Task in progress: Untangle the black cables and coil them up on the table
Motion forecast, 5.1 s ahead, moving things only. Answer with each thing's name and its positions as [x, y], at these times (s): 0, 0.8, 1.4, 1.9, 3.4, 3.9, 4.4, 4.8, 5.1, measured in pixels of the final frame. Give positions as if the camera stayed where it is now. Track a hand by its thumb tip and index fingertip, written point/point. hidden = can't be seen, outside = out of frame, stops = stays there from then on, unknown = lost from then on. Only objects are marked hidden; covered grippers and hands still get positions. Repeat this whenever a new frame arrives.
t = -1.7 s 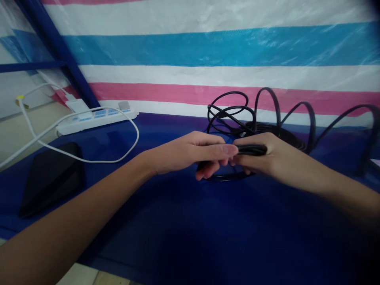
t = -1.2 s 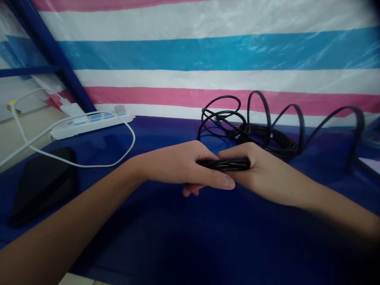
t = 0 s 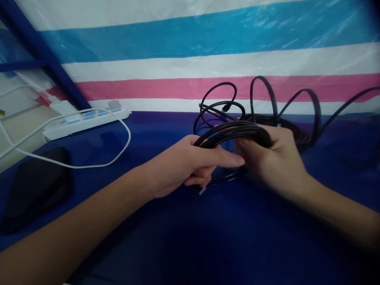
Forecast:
black HDMI cable: [232, 144] [224, 129] [208, 111] [209, 112] [226, 146] [257, 158] [231, 136] [231, 184] [229, 147]
left hand: [245, 160]/[197, 168] [211, 125]/[180, 141] [173, 86]/[154, 127] [170, 85]/[162, 130] [219, 148]/[191, 151] [231, 136]/[273, 152] [227, 136]/[195, 155] [257, 169]/[208, 172] [220, 127]/[183, 151]
right hand: [229, 139]/[244, 155] [222, 137]/[213, 133] [212, 193]/[197, 136] [210, 177]/[192, 143] [221, 146]/[226, 150] [263, 147]/[256, 147] [239, 144]/[229, 136] [234, 169]/[230, 158] [231, 147]/[221, 141]

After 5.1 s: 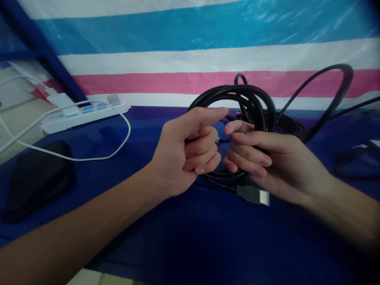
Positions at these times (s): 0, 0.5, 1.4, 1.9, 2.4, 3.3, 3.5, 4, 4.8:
black HDMI cable: [233, 133] [232, 137] [222, 123] [219, 130] [198, 108] [225, 130] [232, 128] [229, 136] [220, 143]
left hand: [225, 113]/[188, 137] [224, 100]/[187, 134] [202, 75]/[170, 116] [198, 93]/[172, 118] [173, 86]/[156, 112] [206, 147]/[200, 159] [203, 156]/[187, 157] [193, 133]/[189, 137] [190, 136]/[190, 96]
right hand: [234, 135]/[224, 129] [250, 129]/[229, 130] [210, 177]/[197, 168] [229, 200]/[192, 163] [250, 149]/[215, 131] [248, 116]/[233, 119] [250, 114]/[236, 118] [242, 120]/[228, 131] [228, 133]/[217, 142]

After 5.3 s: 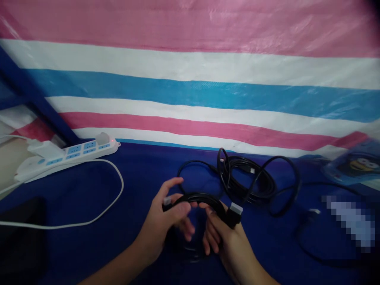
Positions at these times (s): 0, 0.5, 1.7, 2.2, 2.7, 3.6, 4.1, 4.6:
black HDMI cable: [199, 218] [191, 231] [191, 234] [205, 218] [196, 214] [182, 198] [148, 165] [149, 167]
left hand: [189, 201]/[181, 184] [193, 223]/[191, 206] [199, 214]/[193, 202] [200, 208]/[195, 212] [193, 192]/[193, 195] [176, 179]/[175, 174] [139, 153]/[132, 150] [162, 165]/[159, 154]
right hand: [204, 204]/[197, 206] [197, 222]/[193, 210] [199, 214]/[194, 210] [219, 201]/[209, 190] [202, 214]/[194, 205] [197, 223]/[193, 202] [189, 227]/[185, 216] [202, 211]/[200, 207]

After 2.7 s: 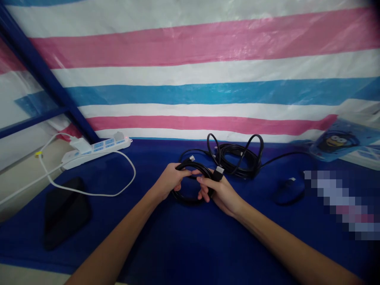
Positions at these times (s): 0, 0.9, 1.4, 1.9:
black HDMI cable: [193, 181] [182, 169] [156, 154] [157, 153]
left hand: [190, 166]/[191, 171] [177, 156]/[176, 155] [148, 144]/[143, 143] [167, 150]/[164, 143]
right hand: [196, 177]/[191, 175] [192, 182]/[191, 173] [188, 189]/[185, 185] [198, 180]/[197, 181]

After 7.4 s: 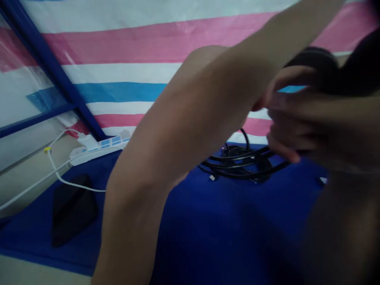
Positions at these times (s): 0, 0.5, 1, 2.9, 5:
black HDMI cable: [267, 127] [257, 86] [258, 166] [229, 99] [245, 113]

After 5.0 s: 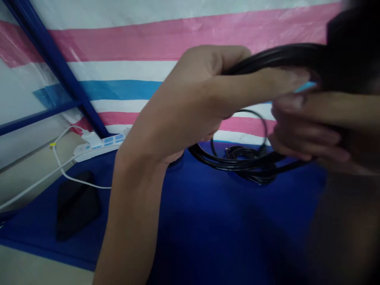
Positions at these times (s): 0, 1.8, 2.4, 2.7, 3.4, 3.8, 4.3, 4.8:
black HDMI cable: [261, 111] [249, 142] [266, 78] [247, 100] [235, 62] [223, 126] [177, 132] [166, 149]
right hand: [269, 104]/[285, 111] [246, 118]/[245, 126] unknown

